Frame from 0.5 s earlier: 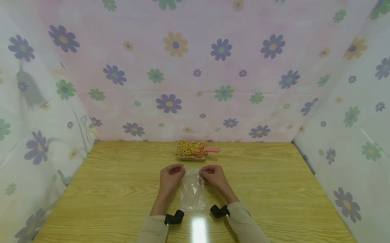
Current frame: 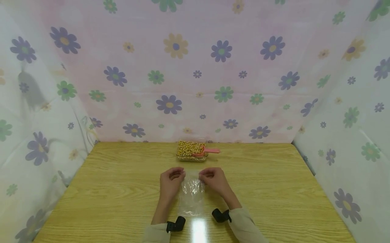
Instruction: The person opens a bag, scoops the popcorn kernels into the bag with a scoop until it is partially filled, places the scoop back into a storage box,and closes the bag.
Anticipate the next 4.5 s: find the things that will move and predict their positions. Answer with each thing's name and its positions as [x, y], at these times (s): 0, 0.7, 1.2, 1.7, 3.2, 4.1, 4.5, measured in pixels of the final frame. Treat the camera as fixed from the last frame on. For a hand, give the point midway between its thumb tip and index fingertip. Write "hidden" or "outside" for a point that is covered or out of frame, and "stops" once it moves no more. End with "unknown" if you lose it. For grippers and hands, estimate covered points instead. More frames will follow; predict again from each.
clear plastic zip bag: [193, 193] [188, 200] [190, 196] [189, 191] stops
left hand: [180, 171] [180, 175] [180, 173] [174, 171] [184, 174] [188, 176] [187, 177]
right hand: [195, 175] [191, 181] [191, 179] [192, 176] [186, 176] [190, 176] [190, 177]

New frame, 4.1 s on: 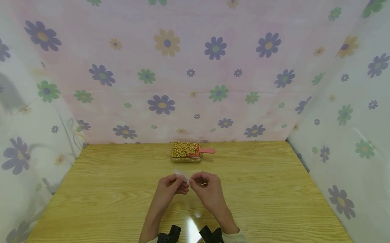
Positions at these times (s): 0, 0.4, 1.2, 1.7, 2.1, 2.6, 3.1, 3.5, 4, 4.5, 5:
clear plastic zip bag: [189, 194] [188, 194] [187, 193] [188, 186] [184, 185] [184, 185] [186, 183] [187, 183] [186, 182] [184, 181] [185, 185]
left hand: [183, 179] [182, 180] [180, 180] [177, 183] [172, 179] [173, 177] [175, 181] [179, 185] [175, 182] [172, 182] [175, 178]
right hand: [185, 180] [185, 180] [182, 177] [194, 176] [187, 179] [184, 179] [189, 177] [191, 175] [188, 174] [190, 172] [186, 176]

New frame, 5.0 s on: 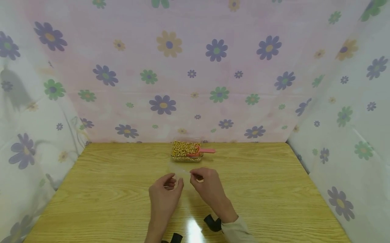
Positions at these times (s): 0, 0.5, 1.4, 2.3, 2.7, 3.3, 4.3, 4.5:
left hand: [175, 177] [177, 176] [173, 175] [175, 172] [171, 170] [169, 170] stops
right hand: [186, 175] [181, 175] [186, 176] [188, 171] [206, 160] [203, 146] [209, 149] [209, 152]

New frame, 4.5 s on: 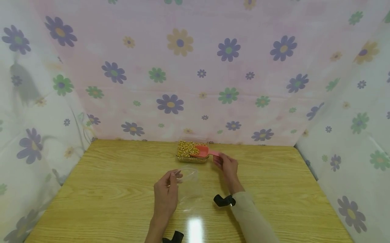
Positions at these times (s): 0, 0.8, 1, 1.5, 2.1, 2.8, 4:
pink plastic scoop: [204, 151] [204, 151] [205, 151] [206, 159] [203, 171] [201, 177] [198, 176]
right hand: [215, 153] [217, 155] [217, 156] [221, 161] [220, 170] [217, 172] [214, 167]

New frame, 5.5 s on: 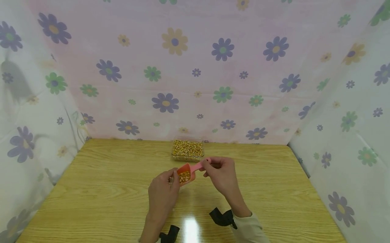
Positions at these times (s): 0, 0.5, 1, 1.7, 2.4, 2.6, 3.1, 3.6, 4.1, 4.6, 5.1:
pink plastic scoop: [190, 171] [189, 171] [189, 172] [193, 171] [199, 146] [199, 144] [197, 148] [198, 149] [198, 147] [201, 146] [201, 155]
right hand: [197, 162] [194, 164] [192, 168] [194, 167] [207, 143] [206, 142] [202, 145] [208, 148] [209, 150] [216, 151] [216, 159]

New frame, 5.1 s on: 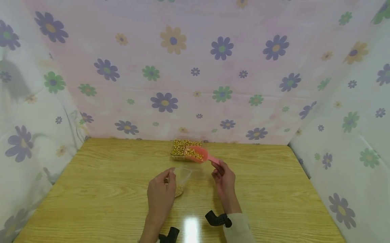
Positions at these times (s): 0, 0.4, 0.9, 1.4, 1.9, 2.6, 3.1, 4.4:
pink plastic scoop: [200, 155] [199, 163] [196, 170] [194, 174] [194, 173] [194, 173] [195, 173] [191, 177]
right hand: [215, 160] [216, 165] [214, 168] [213, 168] [211, 167] [212, 166] [212, 166] [201, 171]

